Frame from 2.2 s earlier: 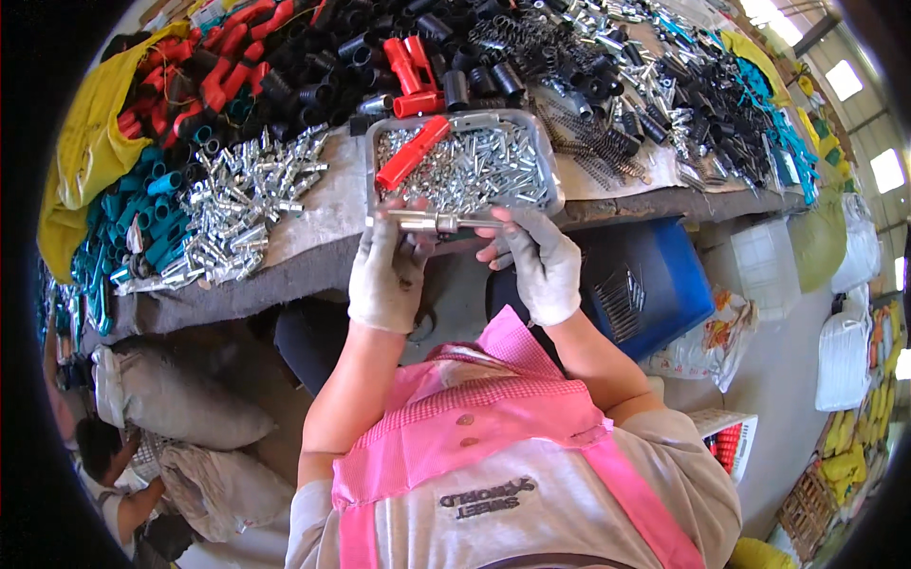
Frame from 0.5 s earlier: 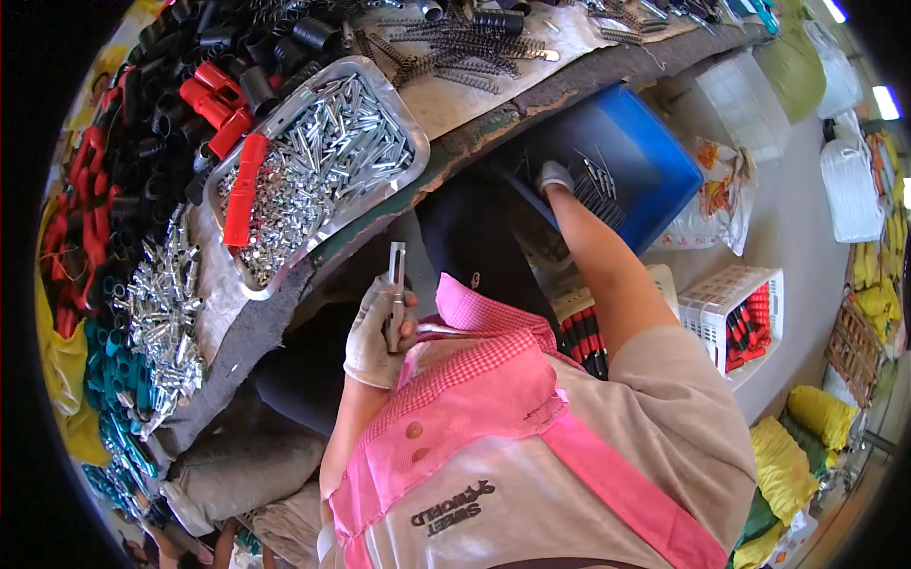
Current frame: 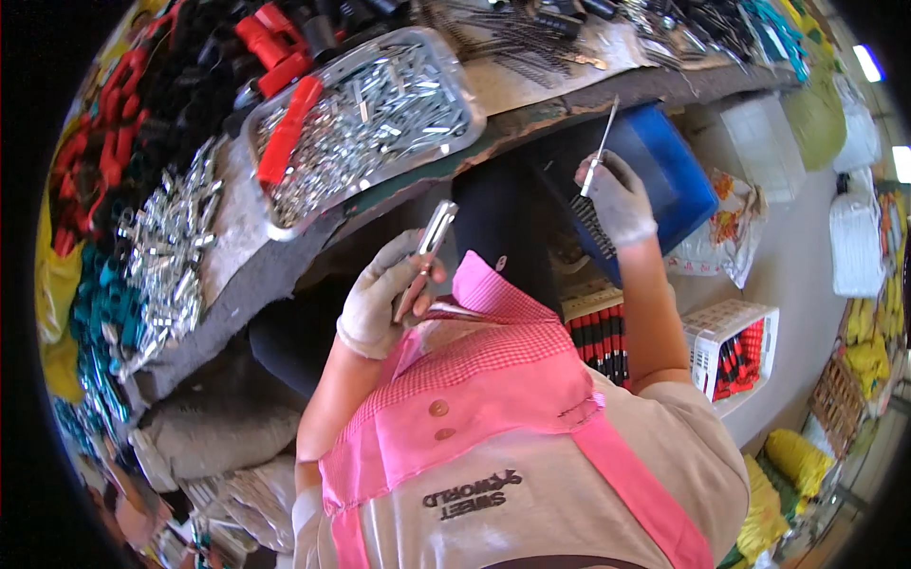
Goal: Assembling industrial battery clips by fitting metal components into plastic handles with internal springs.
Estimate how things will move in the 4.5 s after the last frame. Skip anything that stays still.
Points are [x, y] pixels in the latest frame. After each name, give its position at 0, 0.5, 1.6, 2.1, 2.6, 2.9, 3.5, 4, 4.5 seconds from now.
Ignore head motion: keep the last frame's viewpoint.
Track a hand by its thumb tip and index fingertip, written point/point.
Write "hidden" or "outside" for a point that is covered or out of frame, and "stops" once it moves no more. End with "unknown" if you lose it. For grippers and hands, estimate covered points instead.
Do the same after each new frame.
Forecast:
slotted steel tube: [426, 256] [371, 297] [399, 302] [421, 312] [412, 297] [412, 303] [395, 304] [316, 281] [308, 274]
thin steel rod with spring: [594, 174] [463, 199] [453, 230] [466, 259] hidden hidden hidden hidden hidden
left hand: [413, 260]/[432, 238] [355, 309]/[369, 276] [387, 313]/[410, 283] [417, 315]/[441, 281] [398, 307]/[423, 277] [401, 307]/[423, 284] [384, 315]/[401, 291] [313, 300]/[318, 272] [298, 290]/[307, 265]
right hand: [592, 167]/[586, 163] [501, 191]/[489, 174] [460, 244]/[452, 222] [468, 279]/[460, 264] [443, 244]/[432, 245] [438, 258]/[430, 260] [418, 243]/[408, 248] outside outside

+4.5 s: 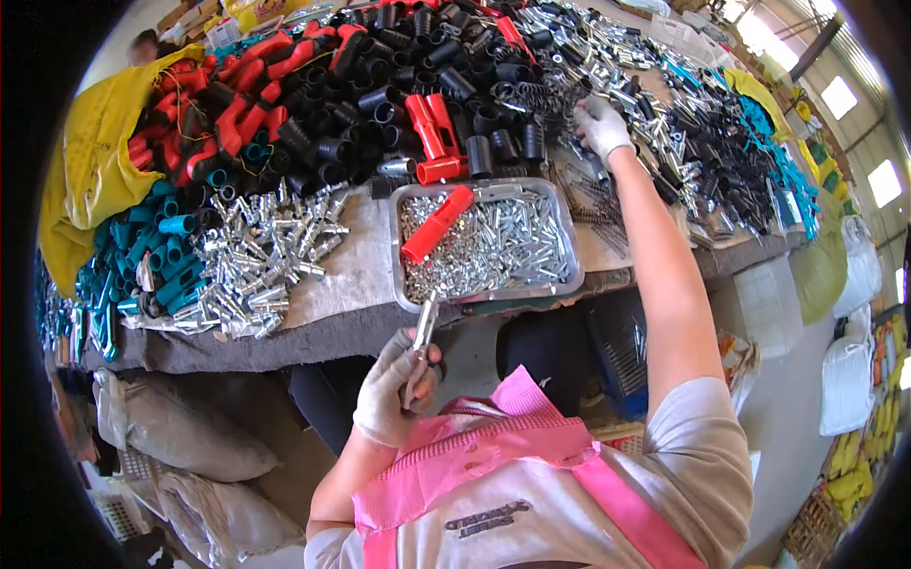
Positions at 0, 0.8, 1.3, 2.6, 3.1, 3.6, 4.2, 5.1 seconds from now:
slotted steel tube: [421, 346] [426, 341] [395, 345] [423, 398] [443, 379] [463, 360] [456, 331] [447, 355]
red slotted plastic sleeve: [437, 223] [437, 223] [431, 231] [468, 361] [465, 382] [461, 362] [453, 337] [447, 331]
small silver pin: hidden hidden hidden hidden hidden hidden [478, 329] [452, 344]
left hand: [410, 354]/[420, 338] [412, 346]/[423, 340] [384, 346]/[396, 352] [425, 369]/[445, 367] [436, 361]/[460, 372] [442, 372]/[460, 363] [434, 345]/[454, 336] [439, 347]/[453, 341]
right hand: [578, 108]/[581, 105] [473, 266]/[462, 256] [453, 229]/[425, 206] [474, 320]/[473, 332] [468, 335]/[472, 345] [492, 295]/[485, 287] [492, 329]/[482, 322] [462, 346]/[462, 339]

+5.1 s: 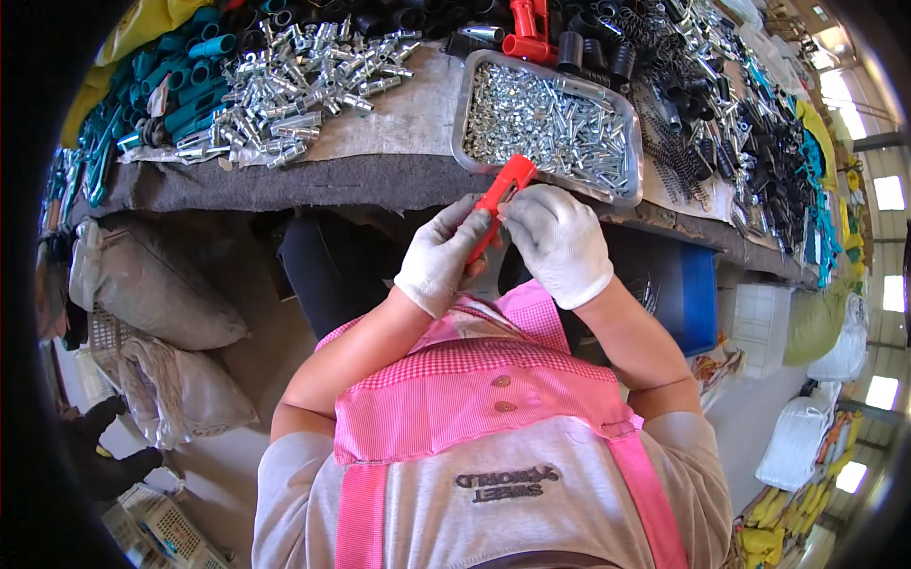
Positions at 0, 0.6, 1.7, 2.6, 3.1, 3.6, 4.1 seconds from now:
slotted steel tube: [490, 227] [478, 244] [446, 271] [440, 269] [438, 270] [444, 287] [448, 242]
red slotted plastic sleeve: [497, 202] [526, 181] [447, 185] [441, 176] [439, 173] [464, 183] [423, 166]
left hand: [484, 215]/[498, 215] [482, 280]/[465, 205] [431, 177]/[457, 182] [441, 174]/[453, 174] [414, 161]/[461, 158] [441, 167]/[496, 175] [413, 161]/[442, 156]
right hand: [509, 222]/[513, 213] [514, 199]/[511, 178] [522, 129]/[522, 121] [508, 132]/[508, 118] [506, 147]/[505, 139] [493, 187]/[491, 178] [438, 270]/[442, 221]

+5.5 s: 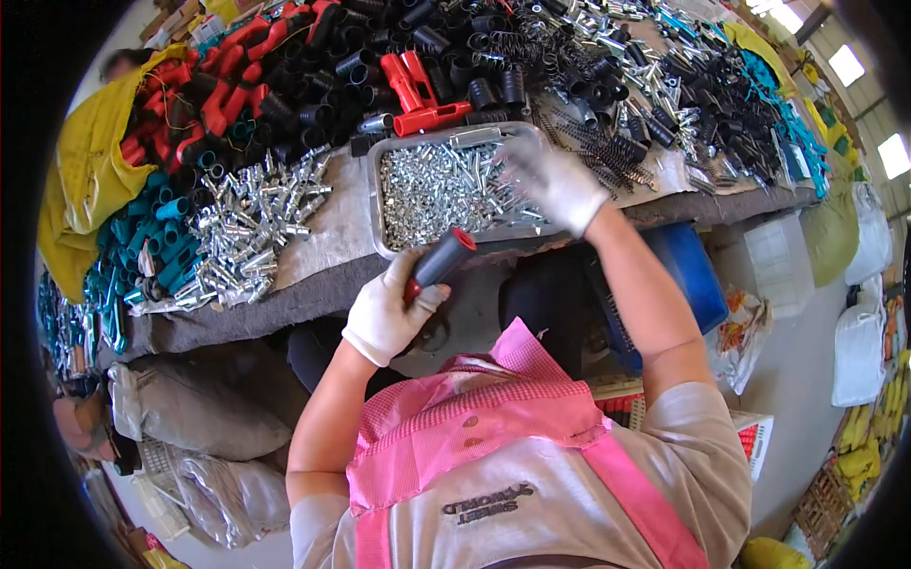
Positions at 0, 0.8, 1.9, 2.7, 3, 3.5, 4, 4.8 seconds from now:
red slotted plastic sleeve: [419, 283] [384, 290] [369, 300] [308, 281] [304, 272] [315, 283] [391, 381] [432, 411]
black grip sleeve: [441, 259] [394, 259] [386, 274] [305, 251] [300, 242] [316, 253] [414, 364] [457, 395]
long black coil spring: hidden [582, 136] [408, 247] hidden hidden hidden [445, 347] hidden
red and black pistol handle: hidden hidden hidden [247, 87] [238, 112] [409, 82] [490, 305] [510, 359]
left hand: [446, 291]/[421, 250] [414, 279]/[397, 261] [404, 311]/[377, 261] [318, 267]/[313, 240] [314, 257]/[313, 241] [332, 271]/[322, 254] [424, 393]/[416, 359] [453, 421]/[457, 394]
right hand: [517, 186]/[500, 175] [578, 136]/[578, 121] [419, 249]/[406, 241] [256, 102]/[247, 67] [265, 124]/[239, 93] [415, 112]/[414, 73] [508, 335]/[487, 303] [515, 368]/[506, 365]

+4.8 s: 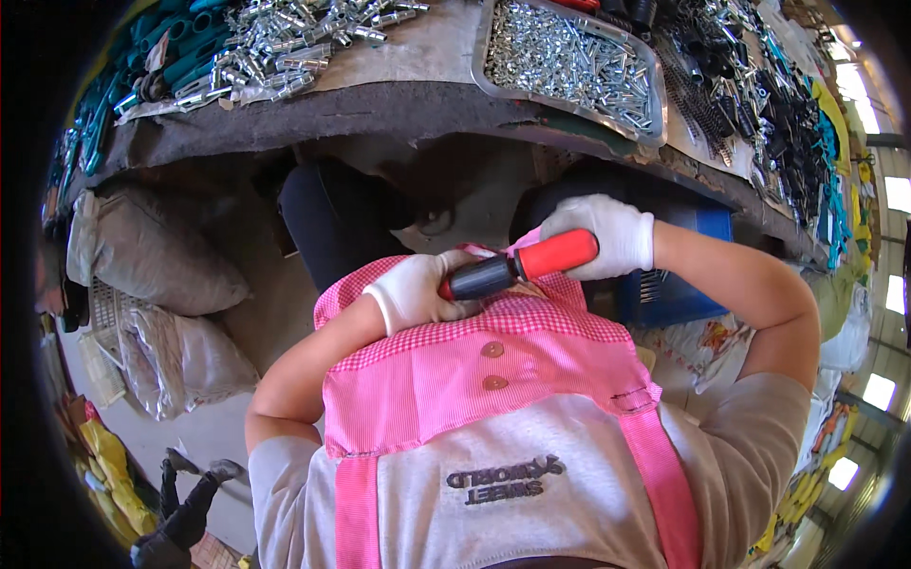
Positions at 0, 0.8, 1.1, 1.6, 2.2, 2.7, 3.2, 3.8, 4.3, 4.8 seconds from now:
slotted steel tube: hidden hidden hidden hidden hidden outside [524, 93] [565, 140] [564, 163] [533, 141]
red slotted plastic sleeve: [447, 289] [426, 239] [405, 213] [441, 212] [416, 224] [408, 44] [509, 139] [531, 178] [522, 175] [514, 185]
black grip sleeve: [483, 277] [462, 223] [436, 189] [470, 191] [451, 224] [428, 124] [495, 183] [501, 212] [497, 216] [494, 219]
red and black pistol handle: [559, 253] [558, 188] [550, 140] [561, 163] [538, 234] [492, 214] [487, 219] [476, 237] [443, 172] [486, 248]
stepped steel nozzle: hidden hidden hidden hidden hidden hidden [712, 90] [721, 80] [621, 144] [552, 105]
left hand: [469, 306]/[481, 276] [453, 241]/[451, 196] [447, 216]/[437, 176] [473, 214]/[458, 180] [435, 243]/[447, 208] [381, 39]/[429, 23] [514, 115]/[525, 111] [551, 161]/[556, 158] [536, 185]/[543, 164] [527, 160]/[532, 155]
right hand: [563, 264]/[555, 258] [617, 114]/[587, 73] [623, 141]/[601, 78] [620, 114]/[655, 51] [550, 244]/[548, 211] [684, 70]/[676, 68] [716, 93]/[718, 97] [728, 82]/[727, 78] [630, 144]/[619, 136] [718, 109]/[710, 98]

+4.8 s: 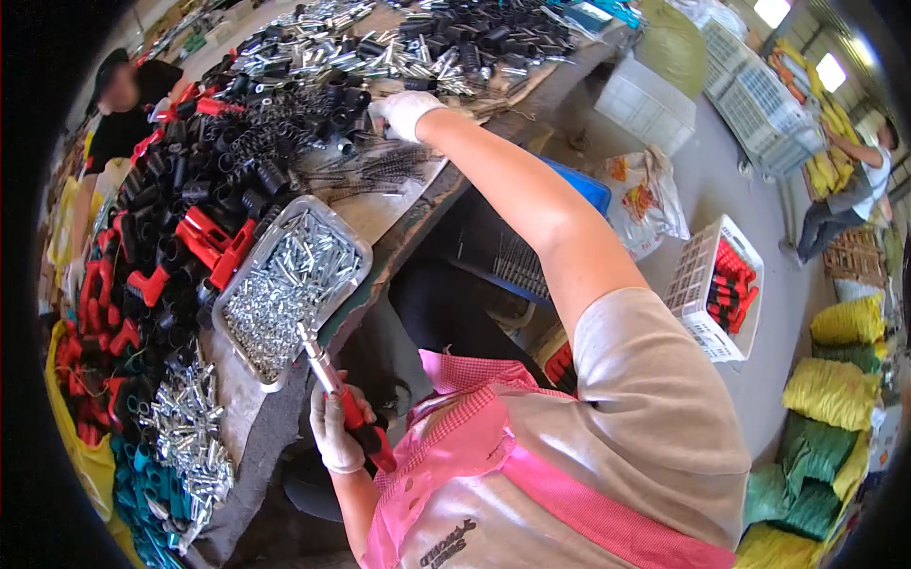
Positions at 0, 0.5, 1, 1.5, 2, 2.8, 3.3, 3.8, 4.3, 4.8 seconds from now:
slotted steel tube: [326, 374] [338, 390] [361, 411] [368, 418] [356, 418] hidden hidden hidden hidden hidden
red slotted plastic sleeve: [350, 407] [359, 426] [363, 433] [364, 438] [352, 433] [341, 453] hidden hidden hidden [363, 416]
black grip sleeve: [366, 435] [374, 458] hidden hidden hidden [372, 430] [423, 398] [412, 401] [398, 404] [380, 407]
red and black pistol handle: [382, 452] [388, 482] [362, 487] [340, 491] [367, 457] [414, 397] [442, 393] [382, 390] hidden hidden
stepped steel nozzle: [307, 339] [323, 353] [343, 358] [367, 364] [340, 349] hidden hidden hidden hidden hidden
black ribbed collar: hidden [390, 124] [345, 406] [364, 397] [349, 387] [320, 469] [392, 406] hidden hidden hidden
left hand: [333, 395]/[340, 373] [343, 416]/[352, 391] [367, 423]/[369, 407] [377, 431]/[374, 415] [361, 425]/[367, 415] [295, 450]/[303, 455] [411, 387]/[417, 385] [363, 395]/[370, 391] [380, 387]/[376, 383] [354, 409]/[353, 392]
right hand: [394, 129]/[383, 130] [394, 144]/[403, 128] [372, 374]/[323, 408] [355, 366]/[298, 353] [359, 378]/[323, 323] [419, 428]/[388, 405] [435, 409]/[425, 393] [380, 420]/[379, 407] [401, 408]/[408, 400] [403, 406]/[385, 388]

